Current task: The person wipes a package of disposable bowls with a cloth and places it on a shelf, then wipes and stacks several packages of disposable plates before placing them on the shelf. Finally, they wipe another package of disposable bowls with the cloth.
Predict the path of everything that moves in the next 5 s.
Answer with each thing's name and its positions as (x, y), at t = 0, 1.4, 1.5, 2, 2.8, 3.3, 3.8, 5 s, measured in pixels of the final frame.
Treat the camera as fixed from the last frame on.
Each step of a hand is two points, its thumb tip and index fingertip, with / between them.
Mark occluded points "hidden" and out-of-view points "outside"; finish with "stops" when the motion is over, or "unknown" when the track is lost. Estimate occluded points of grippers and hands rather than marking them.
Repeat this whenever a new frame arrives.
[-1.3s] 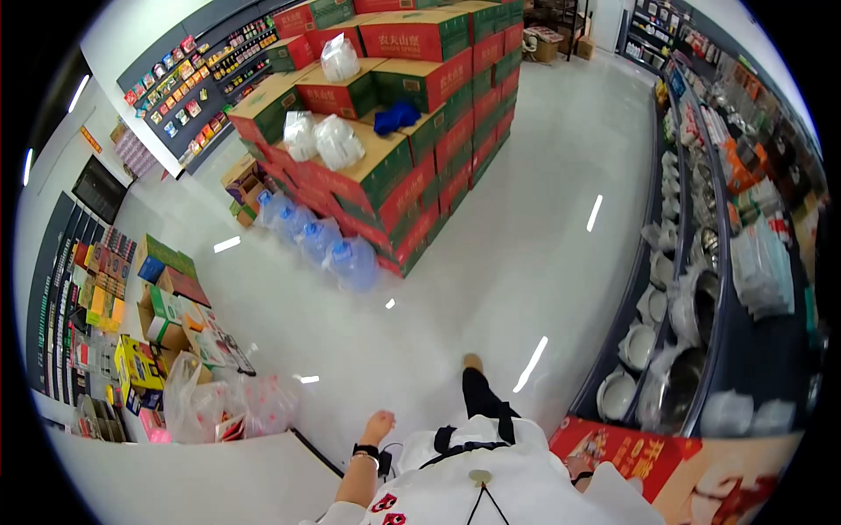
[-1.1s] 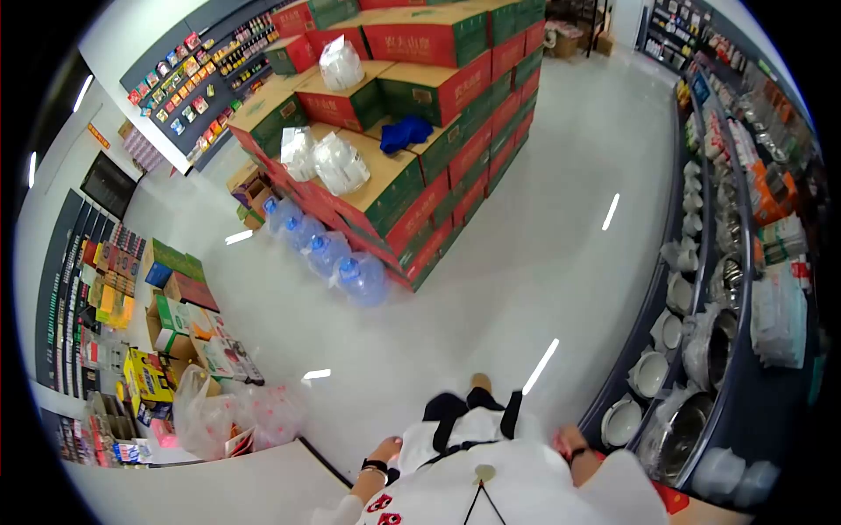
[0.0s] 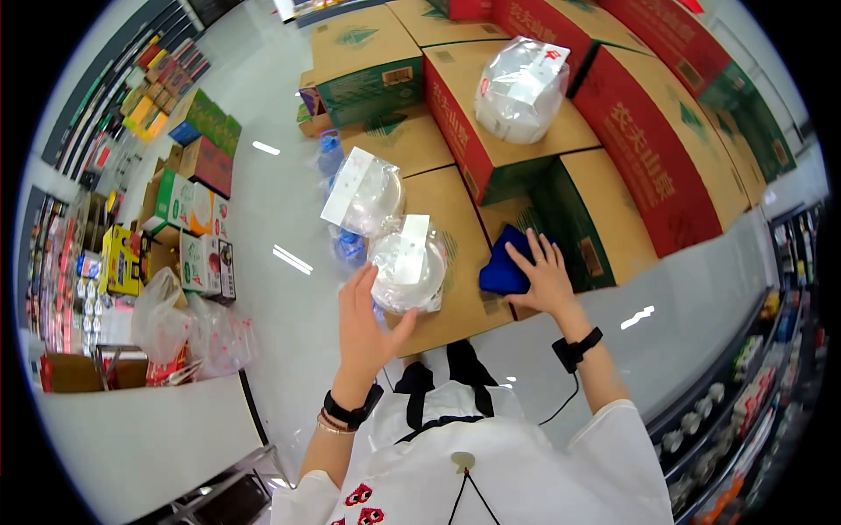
blue cloth: (509, 264) (485, 208) (480, 199) (456, 241) (419, 304) (470, 256) (472, 309) (505, 234)
clear package of disposable bowls: (409, 268) (454, 277) (455, 278) (446, 282) (411, 302) (412, 301) (405, 302) (393, 265)
left hand: (407, 307)/(378, 266) (464, 304)/(440, 258) (476, 294)/(439, 247) (471, 288)/(440, 248) (415, 312)/(388, 296) (368, 302)/(383, 291) (378, 296)/(383, 276) (370, 288)/(407, 262)
right hand: (511, 287)/(512, 241) (485, 200)/(489, 201) (483, 200)/(486, 193) (460, 234)/(454, 225) (439, 322)/(421, 285) (468, 264)/(468, 240) (461, 320)/(450, 296) (494, 240)/(508, 195)

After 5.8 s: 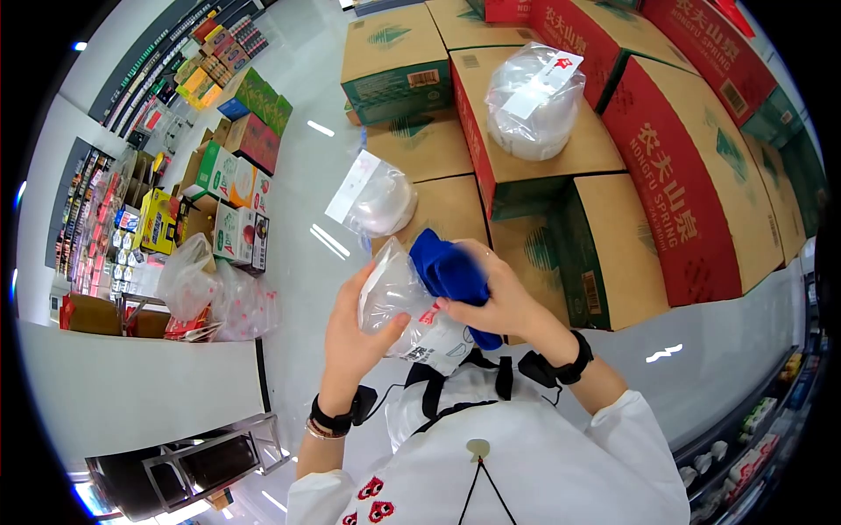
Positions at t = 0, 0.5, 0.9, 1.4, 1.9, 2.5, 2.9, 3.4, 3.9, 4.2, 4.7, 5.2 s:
blue cloth: (451, 274) (501, 260) (483, 298) (475, 286) (501, 262) (471, 282) (434, 284) (499, 275) (472, 275) (436, 284) (457, 284) (476, 290)
clear package of disposable bowls: (411, 310) (402, 285) (404, 292) (405, 286) (409, 302) (446, 315) (415, 282) (434, 288) (429, 282) (418, 287) stops
left hand: (402, 312)/(373, 264) (348, 290)/(349, 271) (354, 286)/(356, 263) (346, 284)/(377, 270) (412, 331)/(363, 275) (460, 342)/(437, 288) (442, 324)/(411, 277) (445, 332)/(410, 286) (456, 313)/(434, 274) (433, 316)/(412, 278) (413, 305)/(387, 258) (433, 321)/(394, 280)
right hand: (444, 305)/(440, 269) (482, 269)/(482, 252) (462, 276)/(444, 281) (470, 306)/(470, 261) (492, 273)/(500, 251) (466, 297)/(472, 258) (440, 317)/(432, 264) (488, 287)/(499, 260) (462, 285)/(471, 257) (437, 310)/(437, 269) (454, 301)/(458, 267) (476, 306)/(470, 268)

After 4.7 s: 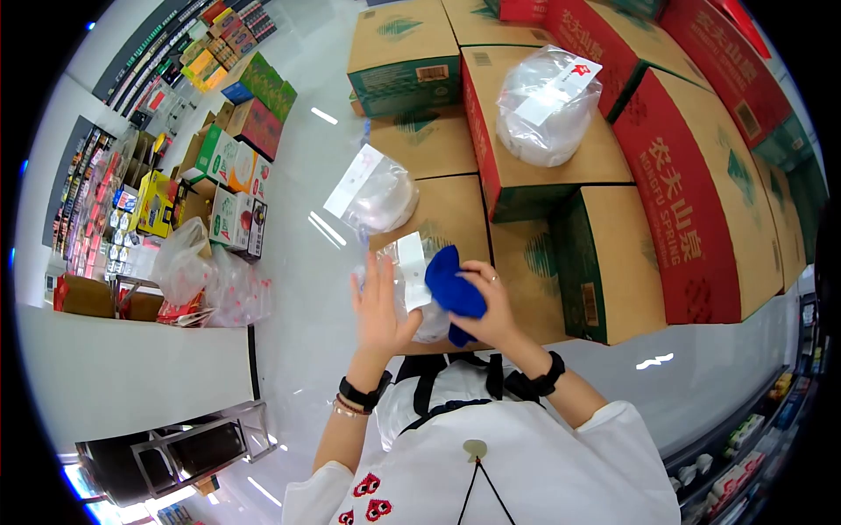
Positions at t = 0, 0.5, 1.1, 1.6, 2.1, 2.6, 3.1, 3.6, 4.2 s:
blue cloth: (455, 289) (474, 295) (434, 328) (434, 322) (473, 260) (510, 275) (475, 316) (458, 246) (456, 278)
clear package of disposable bowls: (415, 285) (414, 290) (423, 290) (429, 284) (438, 305) (443, 317) (433, 287) (429, 286) (417, 301)
left hand: (409, 306)/(384, 257) (428, 324)/(391, 281) (400, 306)/(409, 282) (411, 303)/(411, 281) (417, 320)/(397, 274) (413, 297)/(429, 284) (429, 275)/(421, 268) (422, 281)/(415, 263) (383, 290)/(394, 273)
right hand: (451, 305)/(457, 272) (473, 311)/(470, 272) (440, 349)/(424, 328) (434, 346)/(423, 317) (460, 267)/(463, 248) (507, 275)/(507, 258) (477, 339)/(470, 301) (449, 254)/(458, 228) (452, 293)/(456, 257)

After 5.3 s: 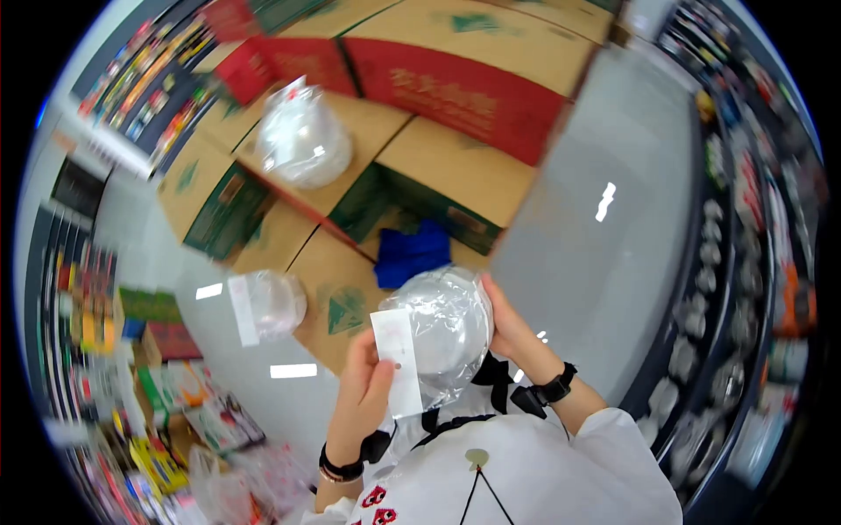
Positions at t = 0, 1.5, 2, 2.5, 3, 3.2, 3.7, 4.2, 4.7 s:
clear package of disposable bowls: (435, 335) outside (692, 517) (697, 521) (702, 524) outside outside outside hidden
left hand: (391, 356)/(383, 322) (661, 508)/(651, 507) (711, 508)/(712, 501) (700, 512)/(708, 509) (706, 520)/(708, 510) (706, 524)/(709, 513) (720, 502)/(722, 497) (701, 455)/(697, 450) (617, 431)/(614, 427)
right hand: (484, 271)/(451, 281) outside (678, 515)/outside outside (697, 523)/outside outside (694, 520)/(695, 516) (702, 467)/(699, 470) (652, 427)/(648, 424)

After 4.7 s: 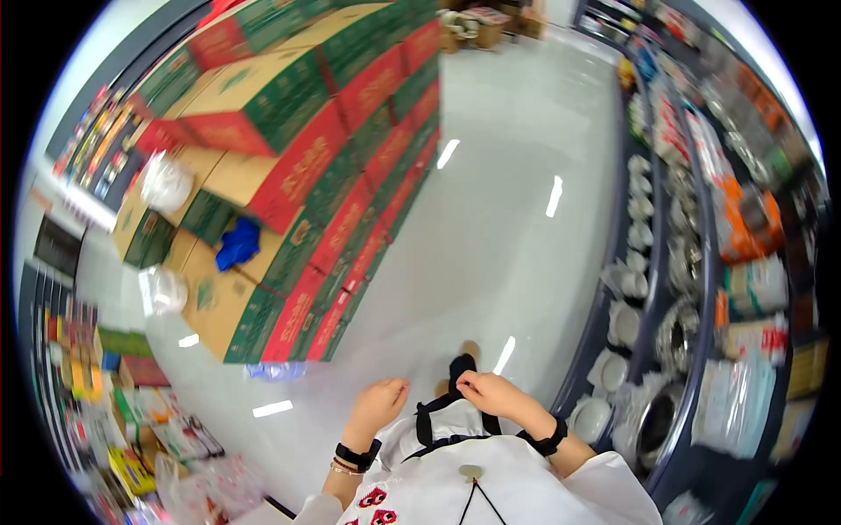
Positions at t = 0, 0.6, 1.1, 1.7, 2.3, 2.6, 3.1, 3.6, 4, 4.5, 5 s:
blue cloth: (238, 244) (238, 244) (238, 244) (226, 248) (183, 288) (180, 263) (195, 238) (185, 249) (190, 286) (186, 270) (200, 288)
clear package of disposable bowls: (164, 290) (164, 290) (164, 290) (171, 278) (194, 272) (195, 282) (197, 272) (191, 284) (191, 284) (211, 290) (206, 286)
left hand: (405, 387)/(405, 383) (298, 332)/(300, 327) (198, 321)/(193, 320) (161, 290)/(161, 296) (196, 287)/(188, 288) (189, 284)/(188, 280) (188, 286)/(190, 282) (174, 307)/(172, 297) (169, 287)/(169, 292) (181, 289)/(188, 287) (181, 289)/(186, 287)
right hand: (459, 386)/(461, 384) (341, 296)/(337, 288) (242, 275)/(231, 265) (228, 252)/(216, 239) (186, 288)/(170, 285) (182, 267)/(169, 260) (189, 242)/(187, 233) (181, 256)/(177, 245) (190, 286)/(177, 283) (183, 275)/(176, 265) (201, 286)/(185, 286)

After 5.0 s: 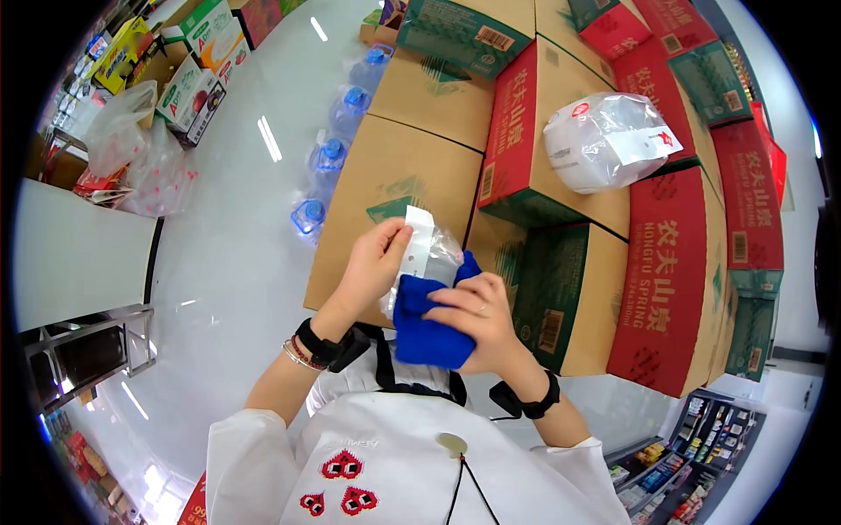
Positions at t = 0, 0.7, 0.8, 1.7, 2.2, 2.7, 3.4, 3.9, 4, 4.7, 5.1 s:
blue cloth: (430, 320) (462, 271) (448, 276) (471, 258) (465, 256) (452, 259) (472, 251) (447, 233) (448, 225) (483, 247) (466, 279)
clear package of disposable bowls: (423, 264) (428, 273) (427, 272) (464, 263) (476, 253) (473, 243) (461, 247) (435, 241) (423, 237) (377, 257) (413, 266)
left hand: (408, 228)/(414, 230) (427, 334)/(432, 260) (417, 329)/(420, 259) (413, 297)/(390, 230) (419, 276)/(431, 214) (407, 272)/(397, 214) (418, 245)/(399, 178) (394, 236)/(372, 186) (382, 228)/(354, 182) (289, 206)/(331, 195) (332, 234)/(365, 229)
right hand: (438, 345)/(430, 313) (442, 297)/(460, 253) (429, 302)/(445, 256) (449, 266)/(460, 239) (424, 287)/(453, 237) (414, 292)/(438, 241) (445, 275)/(465, 230) (429, 238)/(443, 214) (427, 240)/(444, 213) (452, 277)/(479, 228) (442, 310)/(444, 274)

